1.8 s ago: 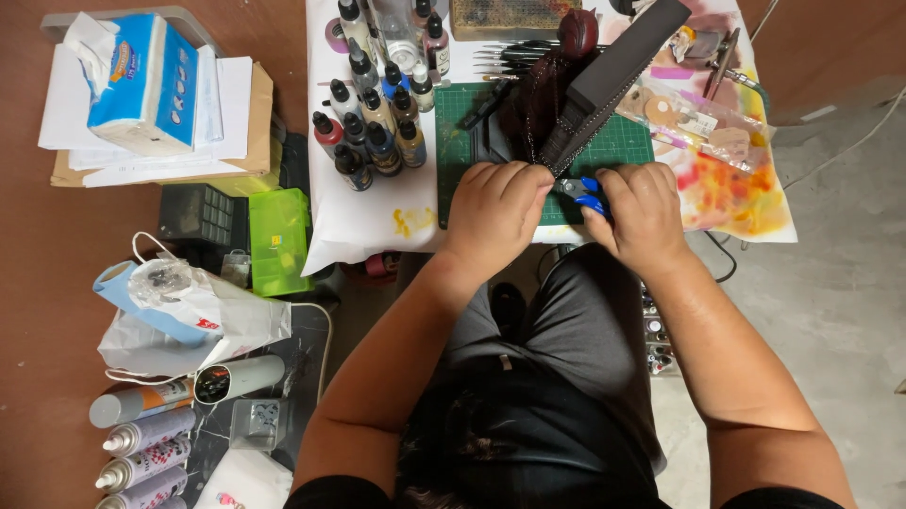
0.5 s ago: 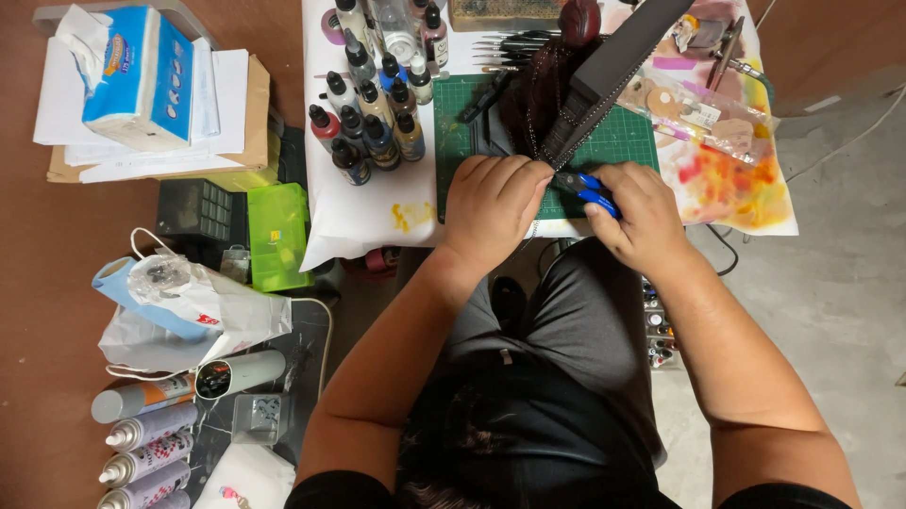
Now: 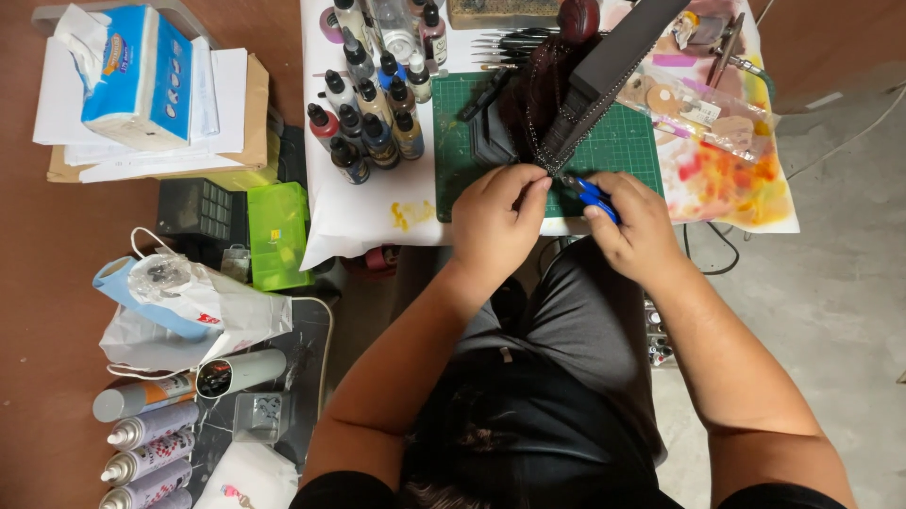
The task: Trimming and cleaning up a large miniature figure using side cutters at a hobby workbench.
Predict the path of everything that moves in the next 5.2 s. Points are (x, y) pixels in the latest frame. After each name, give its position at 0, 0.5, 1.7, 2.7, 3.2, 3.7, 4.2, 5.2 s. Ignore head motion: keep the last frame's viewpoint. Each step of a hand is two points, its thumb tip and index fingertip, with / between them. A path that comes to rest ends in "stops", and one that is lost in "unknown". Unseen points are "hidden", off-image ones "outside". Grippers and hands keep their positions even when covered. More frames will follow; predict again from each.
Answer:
blue-handled side cutters: (590, 194) (589, 199) (638, 160) stops
dark red figure with black wall and base: (558, 91) (558, 91) (558, 91) (561, 92) (573, 100) (571, 127) (559, 125) (557, 119)
thin metal chain: (548, 161) (550, 162) (546, 165) (556, 169) (575, 190) (578, 190) (602, 190) (623, 178)
left hand: (544, 179)/(541, 173) (559, 180)/(558, 172) (552, 189)/(552, 185) (546, 192)/(533, 170) (507, 106)/(538, 36) (653, 29)/(665, 46) (606, 49)/(622, 22) (599, 7)/outside
right hand: (591, 206)/(588, 182) (589, 207)/(585, 188) (636, 183)/(664, 152) (587, 186)/(573, 188) (643, 205)/(634, 202) (650, 216)/(643, 217) (683, 223)/(678, 218) (725, 212)/(722, 211)

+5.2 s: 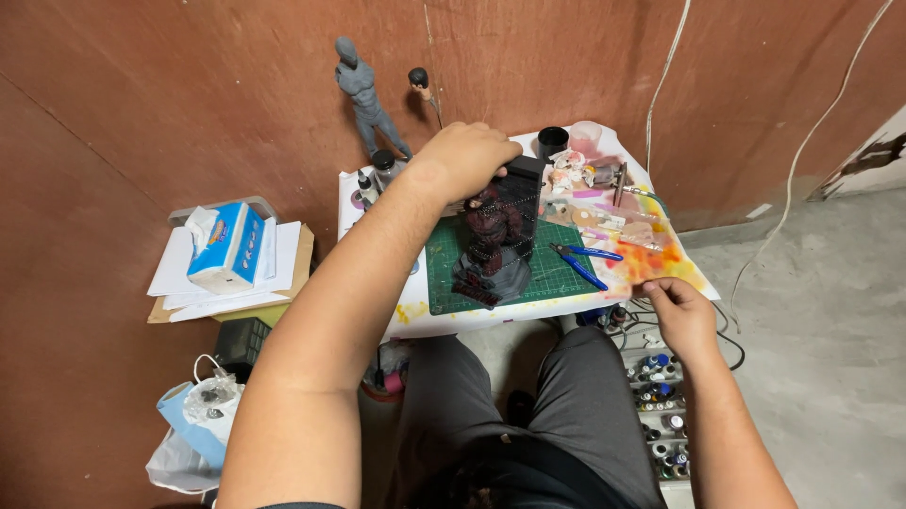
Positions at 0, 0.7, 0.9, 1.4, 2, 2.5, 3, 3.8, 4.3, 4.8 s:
dark red figure with black wall and base: (500, 233) (490, 229) (484, 226) (488, 229) (484, 222) stops
thin metal chain: (566, 271) (566, 278) (559, 284) (532, 308) (528, 311) (533, 308) (534, 308) (502, 268) stops
left hand: (504, 170)/(511, 158) (499, 172)/(513, 157) (473, 173)/(514, 162) (475, 167)/(521, 158) (519, 295)/(519, 288) (534, 299)/(526, 280) (538, 303)/(524, 275) (522, 316)/(515, 271) (506, 308)/(511, 278) (510, 289)/(512, 281)
right hand: (645, 285)/(645, 286) (647, 304)/(644, 305) (633, 321)/(632, 320) (597, 373)/(594, 369) (574, 386)/(570, 382) (565, 389)/(559, 384) (559, 388)/(551, 375) (514, 290)/(509, 296) (512, 286)/(513, 285) (518, 278)/(516, 279)

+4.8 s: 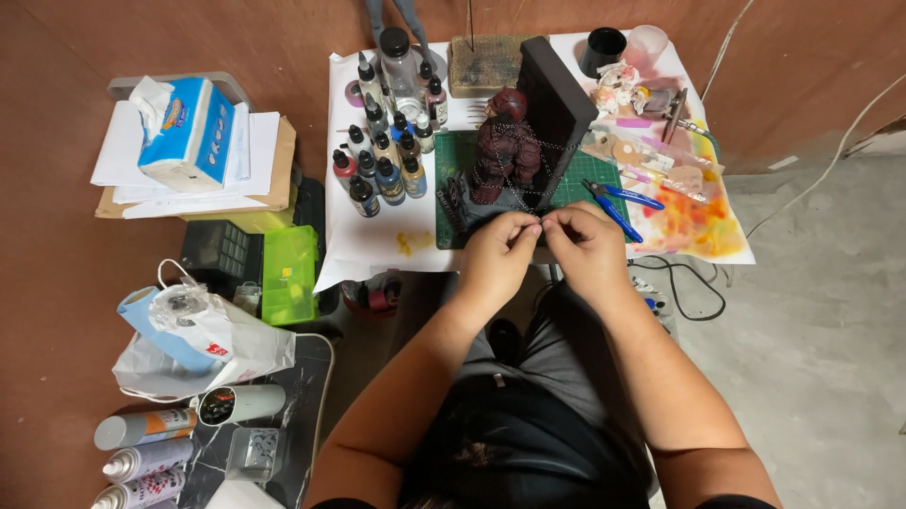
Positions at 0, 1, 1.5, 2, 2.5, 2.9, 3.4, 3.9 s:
blue-handled side cutters: (614, 201) (614, 201) (614, 201) (606, 198) (628, 212) (582, 247) stops
right hand: (549, 222)/(546, 222) (552, 225)/(549, 227) (598, 209)/(596, 198) (608, 218)/(618, 189) (613, 218)/(625, 195) (572, 255)/(575, 229) (570, 256)/(573, 233) (569, 257)/(570, 237)

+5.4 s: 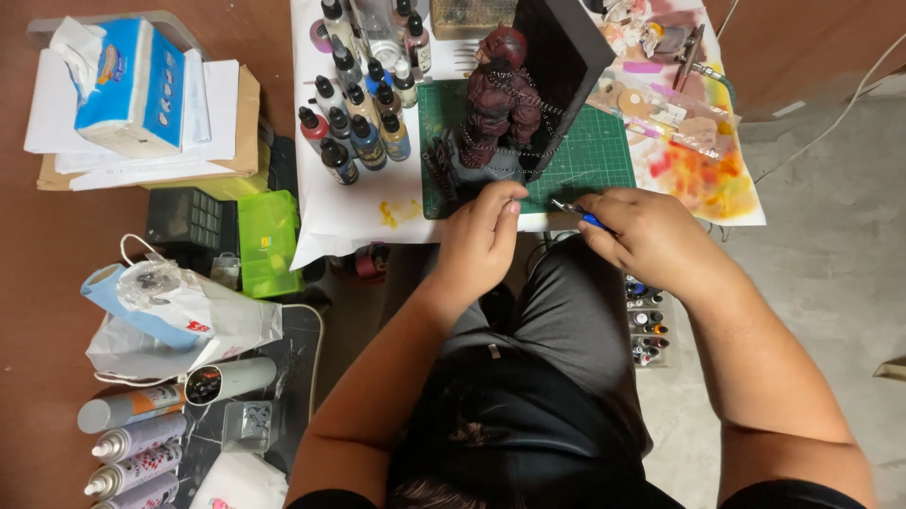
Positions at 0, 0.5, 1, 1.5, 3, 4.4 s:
blue-handled side cutters: (585, 216) (608, 146) (579, 158) (565, 174) outside outside
dark red figure with black wall and base: (512, 99) (512, 99) (511, 96) (515, 94) (491, 99) (514, 76)
thin metal chain: (521, 163) (525, 170) (512, 159) (503, 157) (466, 86) (416, 108)
left hand: (512, 206)/(523, 190) (499, 221)/(505, 196) (499, 200)/(511, 206) (463, 163)/(480, 158) outside (385, 100)/(400, 93)
right hand: (582, 229)/(578, 205) (607, 150)/(586, 139) (581, 161)/(560, 144) (563, 178)/(545, 161) (622, 6)/(588, 3) (639, 18)/(617, 4)

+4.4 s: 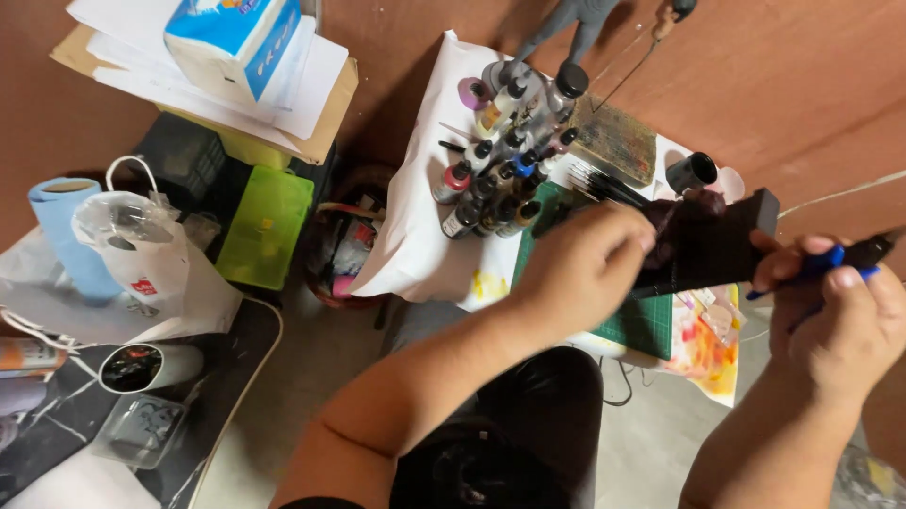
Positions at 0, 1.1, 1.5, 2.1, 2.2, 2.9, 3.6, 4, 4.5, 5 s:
blue-handled side cutters: (835, 262) (832, 287) (830, 288) (843, 269) (836, 269) (834, 260) (829, 259) (865, 257) (888, 264) (892, 266)
dark red figure with black wall and base: (687, 247) (649, 253) (646, 258) (649, 250) (650, 251) (652, 252) (659, 261) (691, 260) (701, 263) (704, 264)
thin metal chain: (665, 262) (640, 244) (633, 228) (660, 214) (666, 220) (641, 234) (643, 288) (649, 289) (635, 292) (633, 290)
left hand: (636, 239)/(648, 238) (619, 295)/(620, 302) (604, 130)/(613, 158) (666, 117)/(657, 147) (636, 137)/(640, 161) (556, 256)/(565, 268) (631, 345)/(631, 344) (632, 321)/(626, 326) (633, 331)/(626, 332) (635, 315)/(642, 319)
right hand: (832, 275)/(818, 255) (852, 296)/(818, 277) (848, 298)/(810, 275) (840, 284)/(811, 260) (837, 279)/(808, 259) (834, 269)/(802, 252) (825, 265)/(798, 264) (858, 261)/(835, 241) (885, 265)/(848, 246) (895, 264)/(856, 246)

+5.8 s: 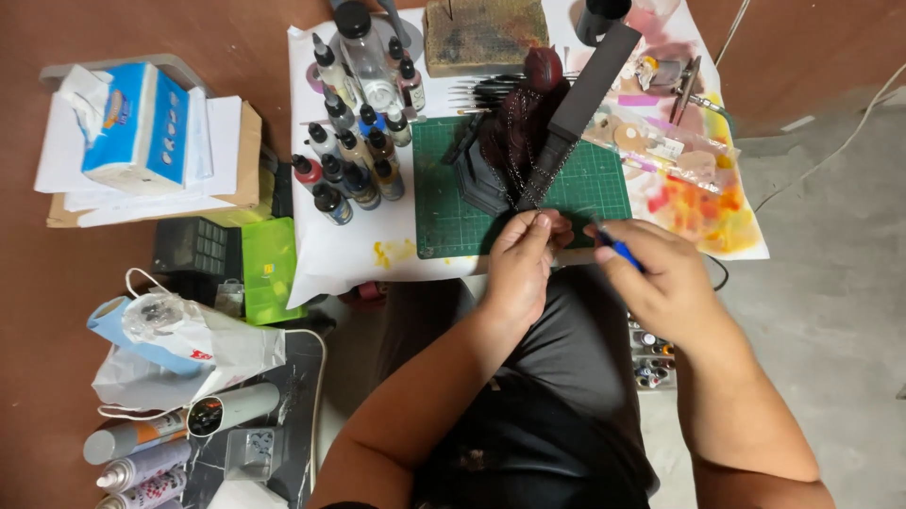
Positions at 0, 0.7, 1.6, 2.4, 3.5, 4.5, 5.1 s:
blue-handled side cutters: (614, 246) (588, 244) (594, 250) (597, 235) (605, 238) (603, 224) (585, 221)
left hand: (546, 216)/(554, 214) (544, 222)/(557, 221) (555, 224)/(560, 220) (558, 228)/(564, 230) (528, 225)/(558, 220) (552, 211)/(563, 211) (548, 214)/(560, 214)
right hand: (599, 249)/(591, 232) (580, 251)/(587, 231) (582, 258)/(590, 232) (604, 250)/(610, 217) (593, 247)/(595, 223) (588, 231)/(593, 208) (578, 233)/(581, 211)

